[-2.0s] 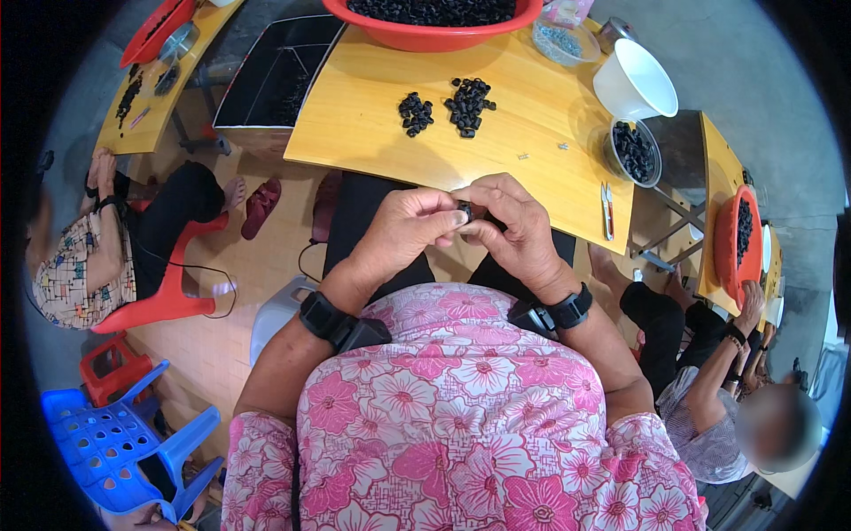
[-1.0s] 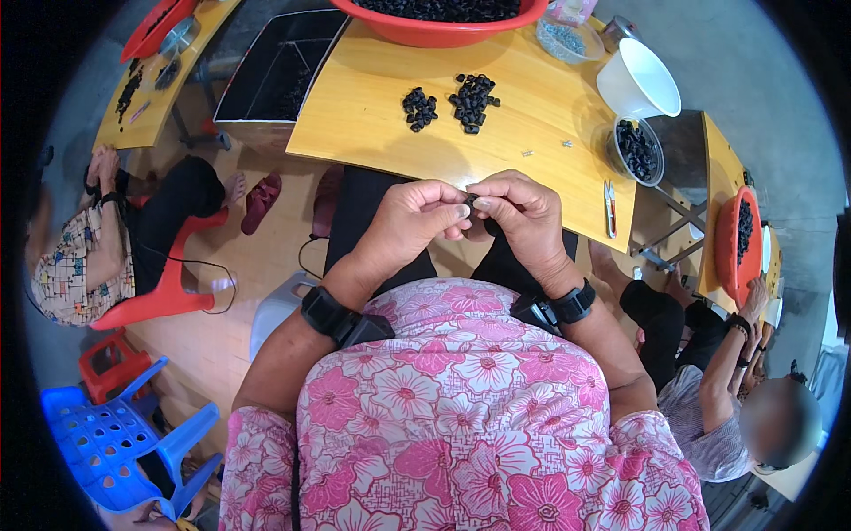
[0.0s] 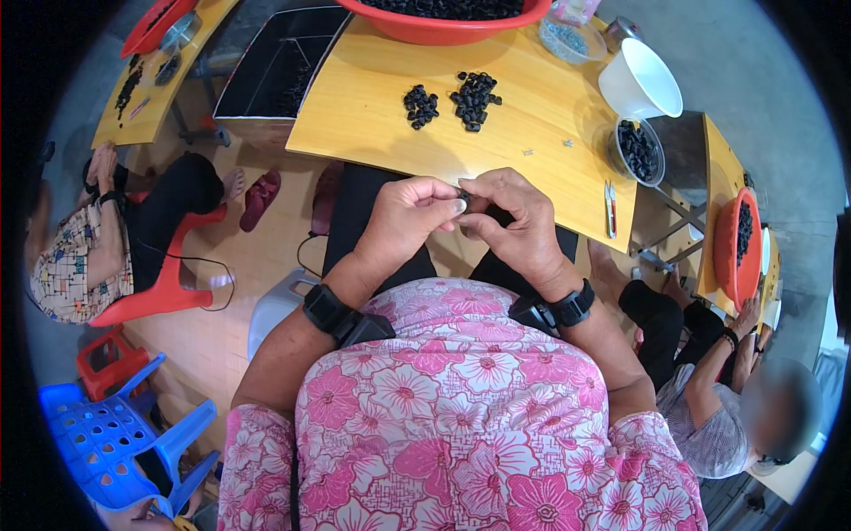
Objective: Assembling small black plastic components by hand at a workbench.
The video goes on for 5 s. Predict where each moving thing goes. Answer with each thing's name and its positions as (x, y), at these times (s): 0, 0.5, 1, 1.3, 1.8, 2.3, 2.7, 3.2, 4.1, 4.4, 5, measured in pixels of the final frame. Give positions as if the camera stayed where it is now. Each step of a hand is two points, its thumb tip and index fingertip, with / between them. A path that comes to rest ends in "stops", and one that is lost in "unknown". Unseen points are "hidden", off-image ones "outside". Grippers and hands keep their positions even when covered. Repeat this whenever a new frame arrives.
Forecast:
black plastic cord lock: (464, 198) (463, 201) (463, 197) (466, 194) (474, 191) (472, 193) (469, 193) (469, 192) (475, 196) (473, 197) (489, 183)
left hand: (457, 205)/(460, 204) (460, 192)/(465, 200) (449, 188)/(459, 191) (454, 188)/(464, 195) (457, 192)/(470, 195) (464, 200)/(469, 197) (463, 202)/(460, 198) (463, 196)/(468, 196) (483, 223)/(480, 172) (480, 225)/(478, 173) (462, 213)/(469, 173)
right hand: (468, 216)/(466, 189) (466, 212)/(461, 181) (463, 214)/(461, 182) (462, 209)/(466, 181) (467, 210)/(473, 175) (483, 190)/(477, 181) (481, 196)/(478, 187) (468, 209)/(471, 178) (476, 212)/(474, 178) (476, 210)/(472, 178) (497, 191)/(496, 166)

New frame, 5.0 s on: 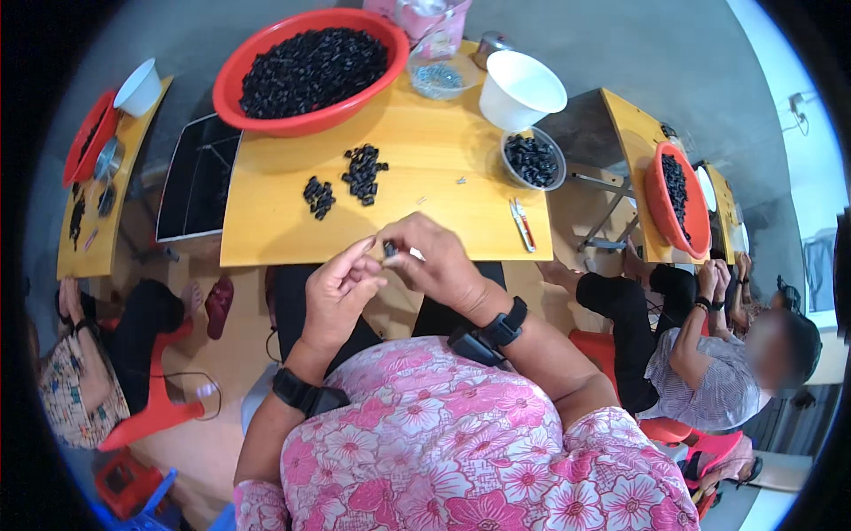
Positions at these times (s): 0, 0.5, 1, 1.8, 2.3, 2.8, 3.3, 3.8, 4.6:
black plastic cord lock: (390, 248) (542, 139) hidden hidden hidden hidden hidden hidden hidden
small black plastic barrel: hidden hidden hidden (373, 184) (373, 184) (373, 184) (373, 184) (390, 187) (418, 223)
left hand: (377, 281)/(373, 244) (355, 283)/(359, 263) (412, 261)/(422, 250) (463, 257)/(461, 253) (450, 237)/(450, 237) (450, 227)/(449, 231) (426, 229)/(419, 236) (422, 228)/(416, 235) (422, 230)/(427, 216)
right hand: (400, 253)/(389, 232) (538, 155)/(546, 139) (437, 218)/(431, 212) (437, 238)/(435, 224) (444, 236)/(443, 228) (453, 229)/(459, 230) (400, 200)/(386, 184) (406, 198)/(396, 185) (435, 231)/(429, 231)

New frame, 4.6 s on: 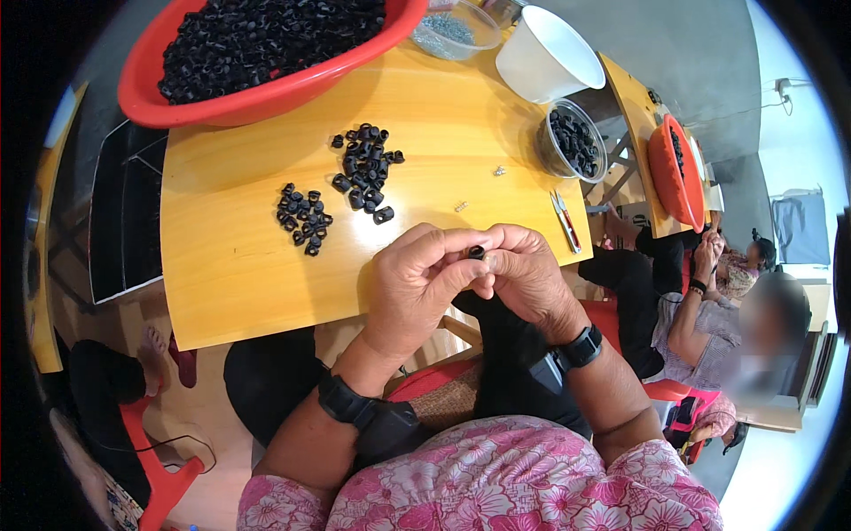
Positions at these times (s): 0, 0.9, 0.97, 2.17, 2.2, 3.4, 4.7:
small black plastic barrel: (475, 252) (454, 236) (456, 237) (461, 240) (461, 239) (459, 238) (465, 266)
tiny metal spring: (460, 207) hidden hidden (472, 229) (472, 228) hidden hidden
left hand: (476, 258)/(480, 237) (462, 248)/(460, 226) (461, 248)/(461, 227) (463, 250)/(458, 236) (463, 250)/(459, 236) (461, 246)/(457, 233) (469, 275)/(465, 257)
right hand: (485, 253)/(475, 252) (472, 220)/(470, 215) (471, 222)/(469, 215) (479, 232)/(476, 226) (478, 232)/(476, 226) (484, 244)/(476, 233) (386, 218)/(385, 197)

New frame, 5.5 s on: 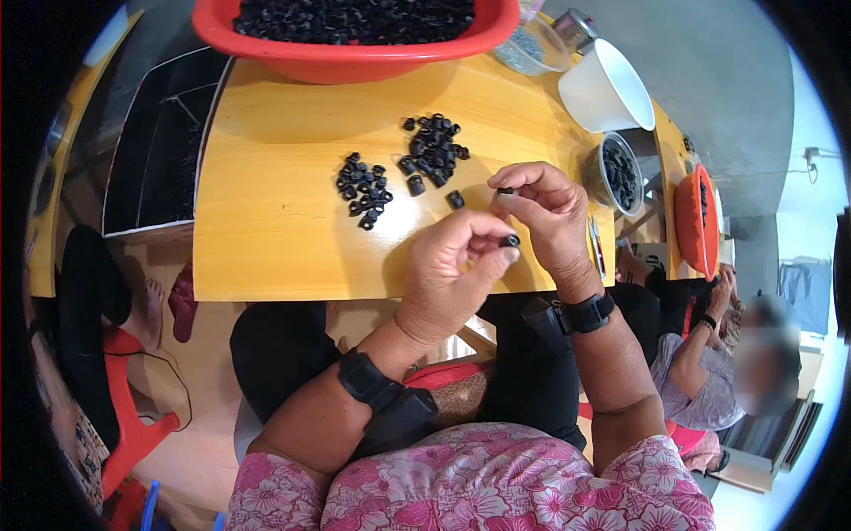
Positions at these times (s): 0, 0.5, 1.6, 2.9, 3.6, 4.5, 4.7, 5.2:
small black plastic plunger: (505, 191) (530, 228) (521, 230) (525, 231) (519, 232) stops
right hand: (502, 200)/(504, 184) (535, 237)/(527, 217) (529, 234)/(527, 224) (536, 229)/(527, 223) (527, 234)/(521, 227) (528, 233)/(525, 229) (526, 230)/(522, 226) (524, 221)/(519, 218)

